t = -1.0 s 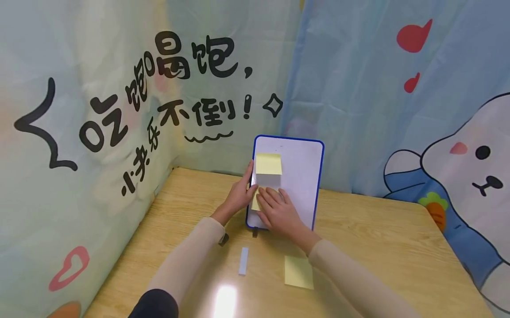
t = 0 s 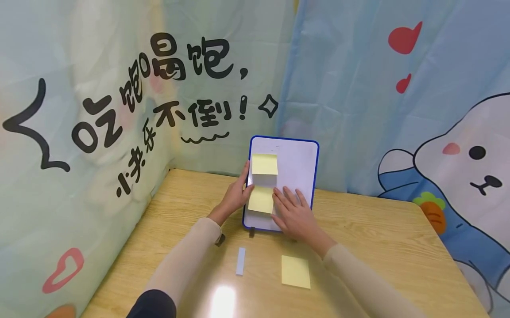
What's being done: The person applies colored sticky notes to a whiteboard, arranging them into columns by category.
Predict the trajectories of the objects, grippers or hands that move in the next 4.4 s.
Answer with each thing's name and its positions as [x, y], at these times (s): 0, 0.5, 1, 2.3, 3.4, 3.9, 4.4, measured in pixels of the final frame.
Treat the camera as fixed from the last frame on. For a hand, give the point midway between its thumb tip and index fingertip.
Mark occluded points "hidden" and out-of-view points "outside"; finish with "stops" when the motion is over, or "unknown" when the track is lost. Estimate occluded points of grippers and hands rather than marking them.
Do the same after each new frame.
left hand: [268, 171] [268, 171] [266, 172] [232, 202] unknown
right hand: [287, 202] [281, 203] [288, 204] [351, 221] [352, 234] [348, 233] [321, 228]

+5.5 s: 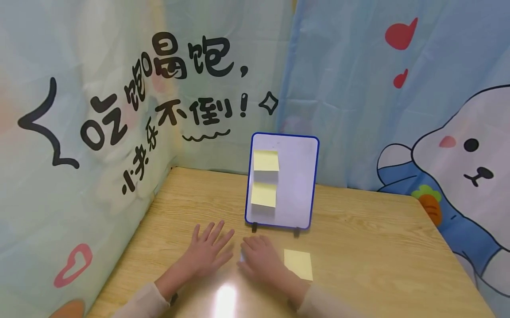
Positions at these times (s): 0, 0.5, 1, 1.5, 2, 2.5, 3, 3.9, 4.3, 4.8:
light blue sticky strip: [241, 256] [241, 256] [241, 256] [242, 254] [243, 254] [245, 253] [247, 246] [252, 238] [256, 234] [275, 229]
left hand: [250, 236] [253, 246] [252, 251] [252, 257] [259, 266] stops
right hand: [258, 247] [259, 256] [261, 259] [261, 253] [261, 248] [261, 241] [267, 234] [273, 226] [277, 224] [294, 222]

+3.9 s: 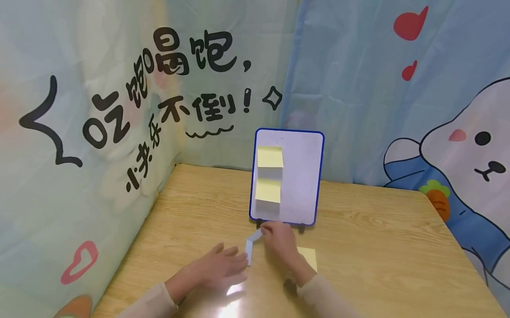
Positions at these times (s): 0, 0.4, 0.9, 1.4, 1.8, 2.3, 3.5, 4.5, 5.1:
light blue sticky strip: [257, 235] [261, 231] [280, 226] [297, 209] [304, 185] [306, 159] [303, 159] hidden hidden
left hand: [264, 261] [265, 261] [266, 261] [267, 261] [266, 261] [266, 258] [294, 185] [319, 166] [318, 168]
right hand: [277, 223] [282, 221] [299, 219] [316, 204] [324, 182] [324, 158] [318, 168] stops

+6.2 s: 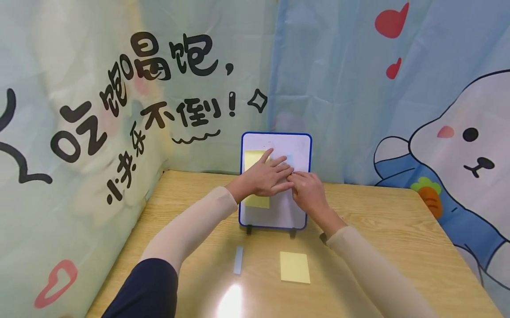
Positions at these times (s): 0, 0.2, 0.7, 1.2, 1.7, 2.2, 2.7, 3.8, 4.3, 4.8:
left hand: [307, 176] [304, 184] [255, 193] [228, 210] unknown
right hand: [303, 179] [302, 184] [331, 198] [345, 215] [346, 225] [344, 230] [340, 228] [252, 242] [251, 259] [254, 263]

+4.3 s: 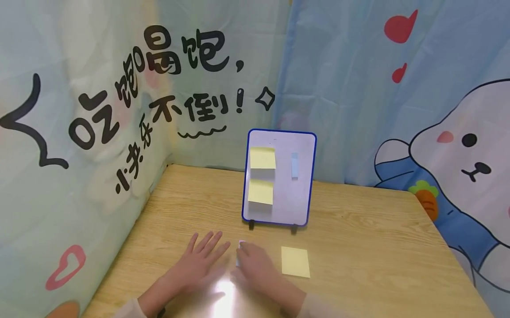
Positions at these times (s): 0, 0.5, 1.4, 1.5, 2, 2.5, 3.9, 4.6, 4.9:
light blue sticky strip: [239, 254] [239, 254] [239, 254] [239, 254] [241, 252] [240, 251] [244, 242] [253, 228] [253, 233]
right hand: [254, 254] [257, 257] [260, 257] [260, 256] [260, 255] [259, 251] [266, 229] [273, 219] [274, 224]

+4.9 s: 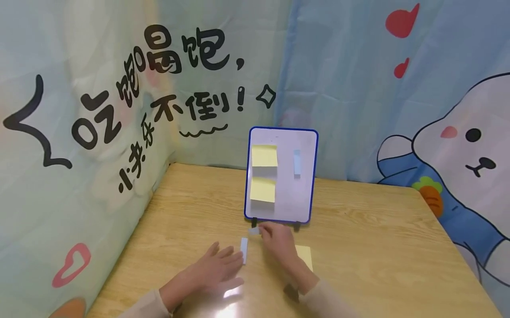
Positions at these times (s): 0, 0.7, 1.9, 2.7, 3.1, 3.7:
light blue sticky strip: [255, 231] [287, 224] [296, 191] [294, 192] [295, 194] hidden
left hand: [261, 262] [245, 238] [247, 232] [294, 204] [310, 197] [312, 195]
right hand: [276, 222] [307, 218] [312, 192] [310, 198] stops

